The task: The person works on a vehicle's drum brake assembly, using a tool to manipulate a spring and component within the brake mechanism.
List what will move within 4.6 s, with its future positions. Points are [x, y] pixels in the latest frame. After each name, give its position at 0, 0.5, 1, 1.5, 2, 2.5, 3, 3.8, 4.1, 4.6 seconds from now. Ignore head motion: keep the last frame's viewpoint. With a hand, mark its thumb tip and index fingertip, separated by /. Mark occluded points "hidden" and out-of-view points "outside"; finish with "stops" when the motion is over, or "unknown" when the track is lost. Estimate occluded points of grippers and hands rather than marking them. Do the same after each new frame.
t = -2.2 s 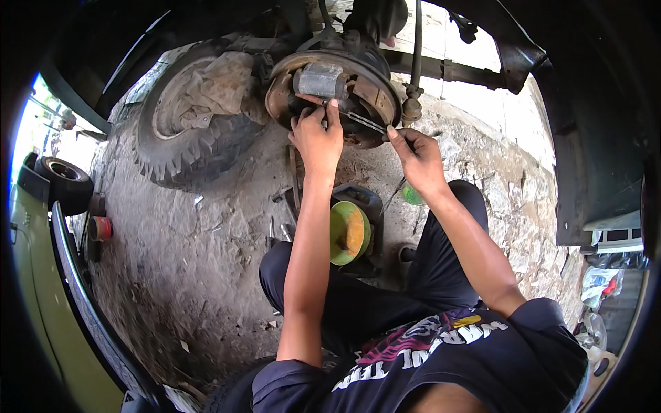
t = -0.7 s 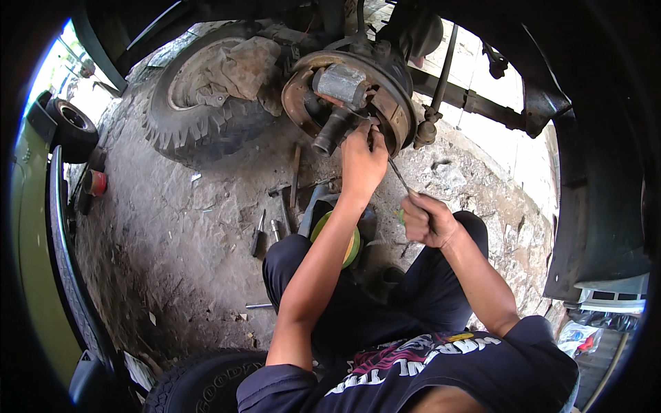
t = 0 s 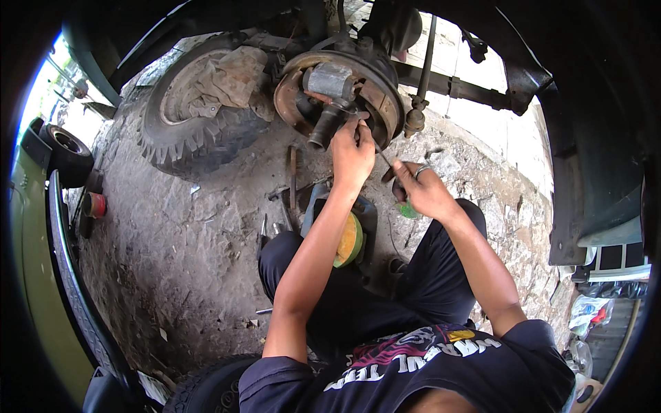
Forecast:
twisted gray cord: [387, 162] [397, 141] [383, 158] [386, 152] [405, 140] [409, 149] [415, 147] [416, 146] [420, 140] [413, 148]
reddish brake return spring: [328, 101] [320, 101] [315, 101] [321, 100] [326, 99] [326, 99] [326, 101] [342, 106] [338, 105] [331, 104]
left hand: [361, 123]/[365, 117] [348, 115]/[354, 117] [339, 114]/[342, 112] [339, 111]/[340, 105] [347, 105]/[349, 98] [353, 109]/[352, 100] [354, 110]/[351, 103] [342, 100]/[339, 68] [350, 108]/[345, 70] [344, 112]/[344, 75]
right hand: [396, 161]/[398, 180] [413, 148]/[427, 176] [397, 171]/[407, 187] [405, 160]/[415, 181] [423, 152]/[432, 174] [421, 162]/[430, 177] [431, 161]/[441, 174] [435, 160]/[443, 173] [441, 154]/[449, 164] [428, 162]/[438, 173]

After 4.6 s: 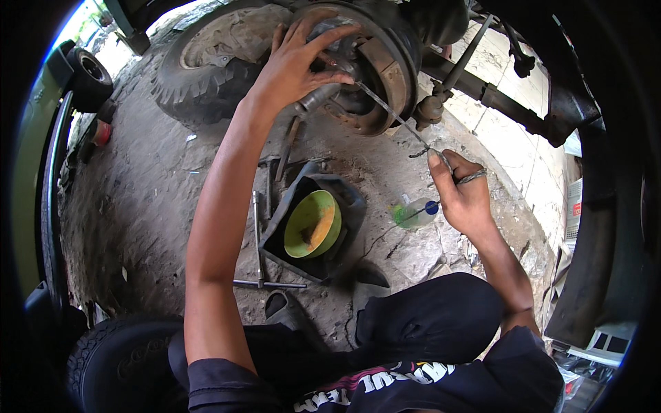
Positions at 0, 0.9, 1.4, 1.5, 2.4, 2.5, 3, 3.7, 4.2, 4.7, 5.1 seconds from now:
twisted gray cord: [417, 136] [378, 125] [350, 112] [348, 110] [334, 118] [338, 116] [351, 88] [374, 153] [378, 96] [379, 114] [389, 95]
reddish brake return spring: [327, 60] hidden hidden hidden [309, 48] [306, 49] [308, 49] [316, 47] stops
left hand: [345, 78]/[353, 34] [332, 78]/[345, 68] [335, 78]/[361, 64] [333, 78]/[362, 64] [322, 85]/[358, 71] [320, 79]/[357, 68] [323, 79]/[358, 69] [333, 78]/[366, 70] [330, 78]/[357, 68] [325, 74]/[359, 69] [347, 74]/[354, 64]
right hand: [432, 158]/[442, 177] [386, 142]/[388, 141] [358, 115]/[349, 125] [354, 116]/[349, 127] [376, 170]/[381, 156] [358, 137]/[370, 117] [351, 96]/[350, 94] [382, 198]/[374, 244] [452, 99]/[432, 57] [389, 119]/[386, 131] [407, 104]/[419, 140]

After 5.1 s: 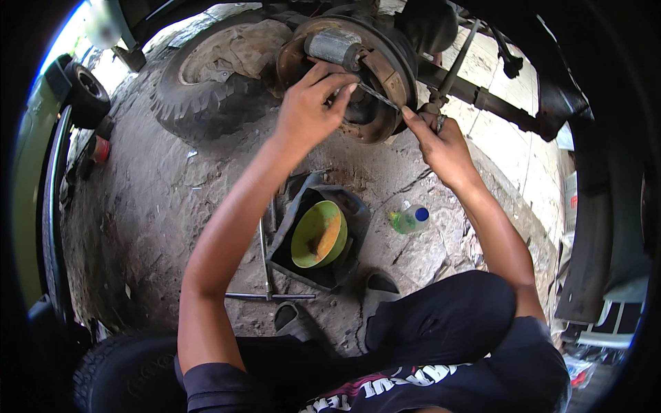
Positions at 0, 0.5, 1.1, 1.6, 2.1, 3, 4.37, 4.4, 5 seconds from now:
twisted gray cord: [389, 103] [395, 121] [403, 132] [400, 128] [387, 124] [409, 125] [411, 139] stops
left hand: [349, 85]/[355, 76] [351, 86]/[356, 87] [363, 89]/[367, 90] [364, 86]/[367, 91] [342, 5]/[330, 20] [333, 43]/[320, 29] [324, 56]/[302, 61] stops
right hand: [407, 111]/[419, 144] [413, 138]/[425, 162] [415, 151]/[427, 175] [414, 148]/[428, 175] [400, 144]/[419, 171] [431, 144]/[434, 158] [424, 157]/[429, 184] [425, 158]/[430, 184] [430, 158]/[435, 177]

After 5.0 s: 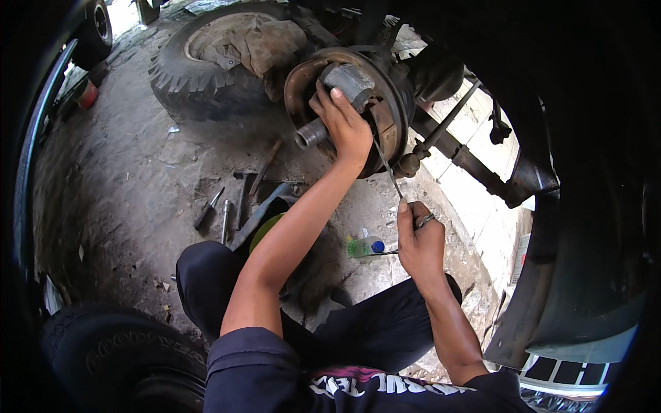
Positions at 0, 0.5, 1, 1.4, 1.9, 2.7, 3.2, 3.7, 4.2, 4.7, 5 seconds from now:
twisted gray cord: [395, 183] [388, 176] [393, 174] [397, 175] [391, 168] [394, 169] [377, 171] [363, 164] [353, 147] [362, 152] [372, 140]
reddish brake return spring: hidden hidden hidden hidden [337, 100] [336, 98] [330, 96] [328, 92] stops
left hand: [339, 88]/[318, 79] [331, 85]/[315, 78] [340, 76]/[317, 68] [345, 77]/[313, 67] [359, 111]/[315, 68] [356, 120]/[314, 68] [328, 92]/[322, 98] [340, 108]/[337, 107] [337, 105]/[334, 103] stops
right hand: [404, 205]/[403, 221] [400, 198]/[400, 217] [406, 198]/[410, 218] [413, 196]/[416, 215] [407, 193]/[407, 208] [405, 193]/[404, 204] [390, 198]/[394, 211] [375, 195]/[374, 205] [354, 138]/[353, 140] [372, 139]/[364, 144] [387, 143]/[378, 141]

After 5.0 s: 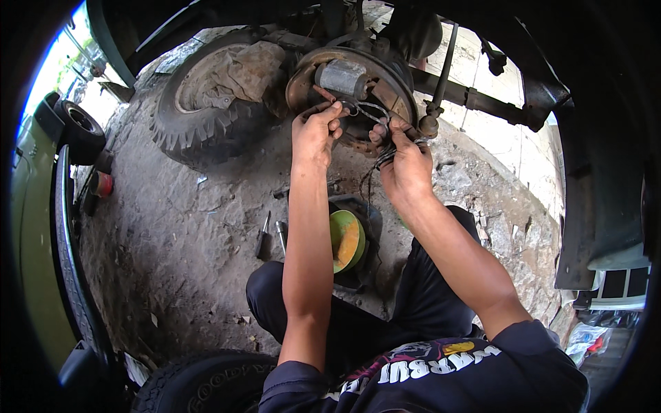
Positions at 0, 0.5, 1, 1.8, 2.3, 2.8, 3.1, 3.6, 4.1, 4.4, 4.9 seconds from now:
twisted gray cord: [384, 120] [356, 143] [344, 135] [389, 156] [358, 132] [344, 129] [350, 131] [351, 125] [368, 132] [371, 130] [393, 132]
left hand: [339, 102]/[338, 101] [340, 102]/[338, 101] [339, 101]/[339, 100] [341, 104]/[341, 104] [341, 100]/[341, 100] [337, 102]/[336, 102] [337, 104]/[336, 102] [339, 99]/[337, 96] [344, 107]/[347, 109] [328, 98]/[325, 105] [364, 68]/[363, 49]
right hand: [399, 117]/[391, 119] [362, 141]/[359, 141] [348, 151]/[355, 151] [412, 164]/[426, 181] [395, 130]/[392, 135] [360, 108]/[352, 121] [357, 111]/[349, 127] [354, 116]/[348, 127] [380, 130]/[379, 148] [377, 130]/[382, 148] [381, 143]/[396, 152]

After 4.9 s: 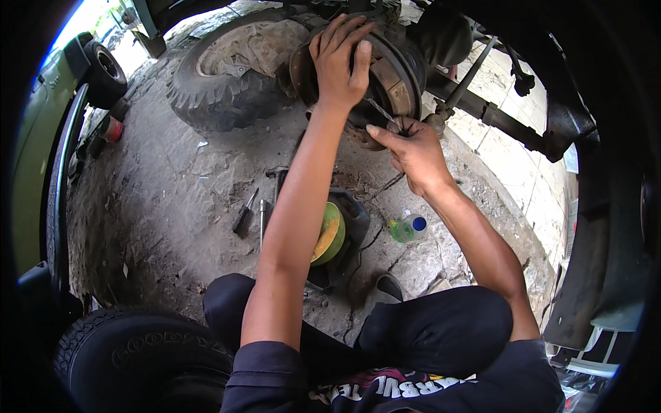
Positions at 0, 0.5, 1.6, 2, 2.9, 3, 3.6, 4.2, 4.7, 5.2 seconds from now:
twisted gray cord: [390, 119] [397, 123] [396, 130] [377, 144] [375, 142] [374, 143] [398, 123] [407, 130] stops
reddish brake return spring: hidden hidden hidden [324, 73] [325, 72] [326, 72] [334, 74] [344, 76] [351, 77] [351, 77]
left hand: [367, 42]/[374, 28] [352, 48]/[372, 44] [354, 48]/[357, 39] [339, 91]/[346, 91] [342, 91]/[343, 96] [342, 91]/[342, 95] [360, 65]/[340, 22] [365, 87]/[364, 36] [362, 90]/[353, 31] [365, 93]/[357, 35]
right hand: [375, 128]/[390, 141] [390, 148]/[399, 146] [390, 156]/[397, 154] [376, 177]/[381, 175] [392, 140]/[390, 157] [384, 143]/[379, 166] [414, 139]/[418, 156] [425, 146]/[420, 165] [423, 146]/[422, 163] [423, 153]/[421, 175]

